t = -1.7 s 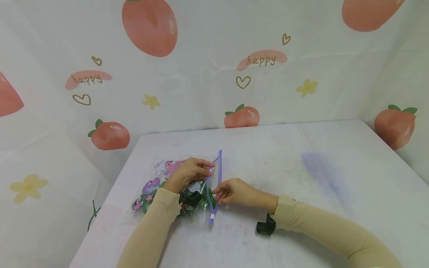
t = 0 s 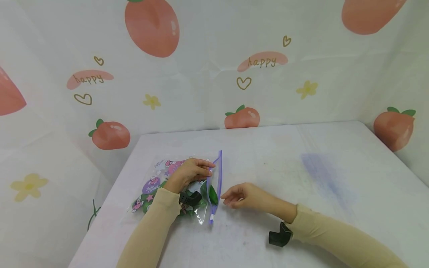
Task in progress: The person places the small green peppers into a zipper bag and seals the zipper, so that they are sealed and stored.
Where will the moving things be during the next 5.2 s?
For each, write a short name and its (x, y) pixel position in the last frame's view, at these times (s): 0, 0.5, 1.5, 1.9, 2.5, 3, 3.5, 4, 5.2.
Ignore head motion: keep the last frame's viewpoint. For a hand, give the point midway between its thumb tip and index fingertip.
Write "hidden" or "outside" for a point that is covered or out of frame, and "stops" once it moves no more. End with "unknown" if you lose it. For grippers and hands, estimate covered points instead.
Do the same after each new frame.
left hand: (211, 171) (211, 172) (204, 178) (211, 215) (213, 241) (209, 224) (215, 219) stops
right hand: (224, 205) (213, 226) (215, 222) (218, 219) (217, 218) (217, 218) (219, 218) (217, 214) (217, 195)

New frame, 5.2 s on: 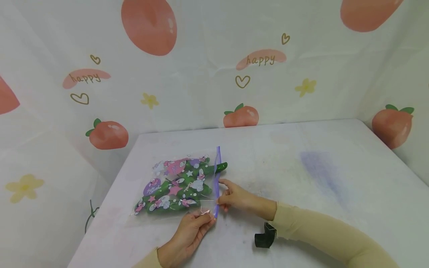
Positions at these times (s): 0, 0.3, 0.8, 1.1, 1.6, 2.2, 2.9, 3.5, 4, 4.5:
clear cartoon-print bag with purple zipper: (178, 184) (177, 183) (178, 183) (178, 184) (180, 182) (181, 180) (182, 180) (184, 179) stops
right hand: (216, 192) (216, 188) (215, 182) (216, 179) (218, 172) (221, 163) (224, 152) (226, 147) (228, 145) (229, 145)

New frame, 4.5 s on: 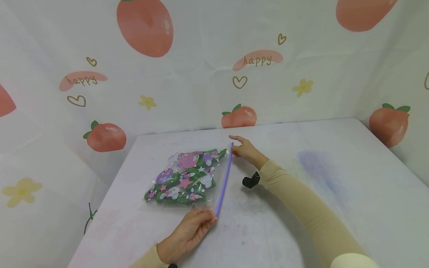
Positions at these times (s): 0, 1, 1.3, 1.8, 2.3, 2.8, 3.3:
clear cartoon-print bag with purple zipper: (190, 176) (191, 177) (192, 177) (207, 174) (226, 171) (233, 169) (238, 169)
left hand: (212, 213) (208, 214) (187, 181) (157, 148) (166, 151) (179, 158) (187, 167)
right hand: (229, 143) (228, 154) (229, 154) (243, 148) (261, 146) (267, 145) (271, 145)

